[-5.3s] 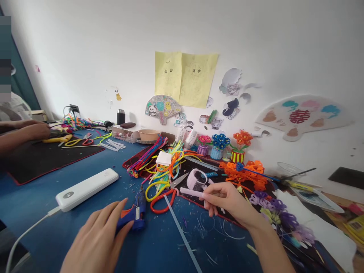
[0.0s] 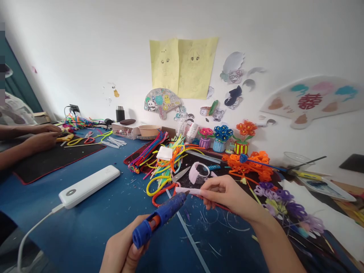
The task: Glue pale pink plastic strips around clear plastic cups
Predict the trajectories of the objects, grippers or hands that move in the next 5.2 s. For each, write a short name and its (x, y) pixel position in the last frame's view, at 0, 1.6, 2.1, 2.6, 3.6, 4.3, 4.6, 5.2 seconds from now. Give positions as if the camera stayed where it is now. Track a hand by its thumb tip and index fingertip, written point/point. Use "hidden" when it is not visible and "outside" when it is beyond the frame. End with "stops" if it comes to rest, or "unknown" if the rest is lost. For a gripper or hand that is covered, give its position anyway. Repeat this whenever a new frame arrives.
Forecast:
clear plastic cup with pink strips: (199, 174) (199, 174) (199, 174) (199, 174) (200, 162) (206, 161) (208, 161) (211, 161)
pale pink plastic strip: (189, 191) (190, 188) (193, 188) (194, 185) (226, 183) (222, 171) (221, 170) (219, 171)
right hand: (198, 194)/(201, 201) (200, 192)/(202, 199) (201, 190)/(204, 198) (205, 189)/(207, 197) (230, 185)/(233, 194) (229, 175)/(231, 183) (225, 175)/(225, 181) (219, 172)/(220, 182)

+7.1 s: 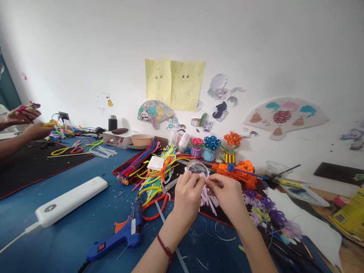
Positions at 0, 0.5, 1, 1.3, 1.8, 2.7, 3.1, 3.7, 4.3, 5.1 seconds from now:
clear plastic cup with pink strips: (197, 171) (206, 193) (201, 199) (200, 200) (201, 200) (198, 195) (198, 195) (203, 187) stops
pale pink plastic strip: (203, 176) (207, 179) (204, 199) (203, 201) (203, 201) (200, 196) (200, 197) hidden hidden hidden
left hand: (201, 181)/(205, 184) (203, 181)/(201, 193) (200, 178)/(200, 182) (198, 177)/(199, 176) (198, 177)/(199, 177) (195, 176)/(196, 177) (194, 175)/(196, 177) (201, 195)/(207, 173) (200, 198)/(208, 173) (201, 199)/(207, 172)
right hand: (202, 177)/(205, 186) (212, 177)/(212, 178) (204, 185)/(206, 188) (204, 190)/(205, 189) (206, 190)/(205, 188) (200, 197)/(200, 188) (199, 198)/(197, 188) (205, 192)/(205, 171) (203, 196)/(204, 172) (203, 196)/(204, 171)

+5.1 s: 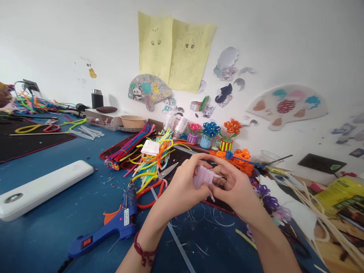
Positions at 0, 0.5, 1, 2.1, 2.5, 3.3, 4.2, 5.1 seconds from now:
clear plastic cup with pink strips: (206, 178) (207, 177) (211, 174) (213, 174) (210, 172) (208, 172) (208, 172) (205, 174)
left hand: (203, 188)/(212, 160) (203, 188)/(214, 156) (208, 172)/(211, 156) (212, 168)/(206, 156) (209, 165)/(204, 157) (209, 167)/(201, 156) (211, 166)/(201, 157) (214, 170)/(206, 161)
right hand: (206, 185)/(206, 158) (211, 181)/(213, 156) (219, 171)/(217, 154) (211, 187)/(214, 154) (206, 188)/(210, 155) (217, 175)/(208, 165) (220, 168)/(212, 166) (218, 173)/(219, 173)

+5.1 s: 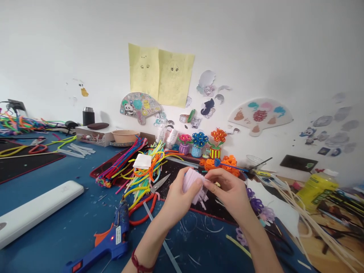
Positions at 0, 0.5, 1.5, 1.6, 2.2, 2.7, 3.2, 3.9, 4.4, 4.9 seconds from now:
clear plastic cup with pink strips: (193, 184) (193, 184) (195, 182) (195, 182) (197, 180) (194, 179) (195, 180) (200, 180) (178, 177) (181, 184)
left hand: (200, 179)/(194, 171) (200, 180)/(194, 170) (190, 173)/(191, 168) (188, 173)/(190, 168) (194, 176)/(190, 168) (190, 171)/(191, 169) (189, 172)/(192, 170) (204, 195)/(196, 167) (181, 183)/(172, 166) (179, 192)/(178, 171)
right hand: (203, 182)/(205, 182) (204, 182)/(206, 182) (203, 183)/(202, 173) (198, 189)/(198, 171) (196, 187)/(200, 163) (204, 181)/(199, 167) (198, 189)/(197, 165) (195, 192)/(207, 157) (194, 192)/(195, 189) (189, 196)/(192, 199)

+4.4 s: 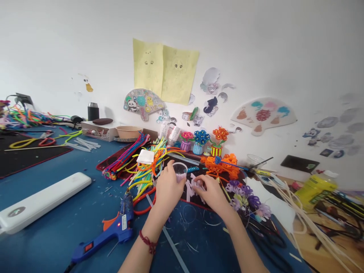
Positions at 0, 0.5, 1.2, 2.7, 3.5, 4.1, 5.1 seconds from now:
clear plastic cup with pink strips: (180, 172) (182, 179) (179, 183) stops
pale pink plastic strip: hidden (190, 187) (196, 172) (194, 174) (191, 172) (176, 183) (177, 184)
left hand: (182, 178)/(174, 162) (180, 186)/(179, 167) (196, 174)/(196, 175) (189, 171)/(188, 173) (174, 170)/(177, 168) (163, 191)/(163, 186) (150, 200)/(150, 190)
right hand: (195, 187)/(195, 185) (190, 191)/(192, 194) (195, 178)/(192, 185) (201, 177)/(199, 175) (202, 176)/(200, 179) (192, 186)/(188, 187) (189, 186)/(188, 186)

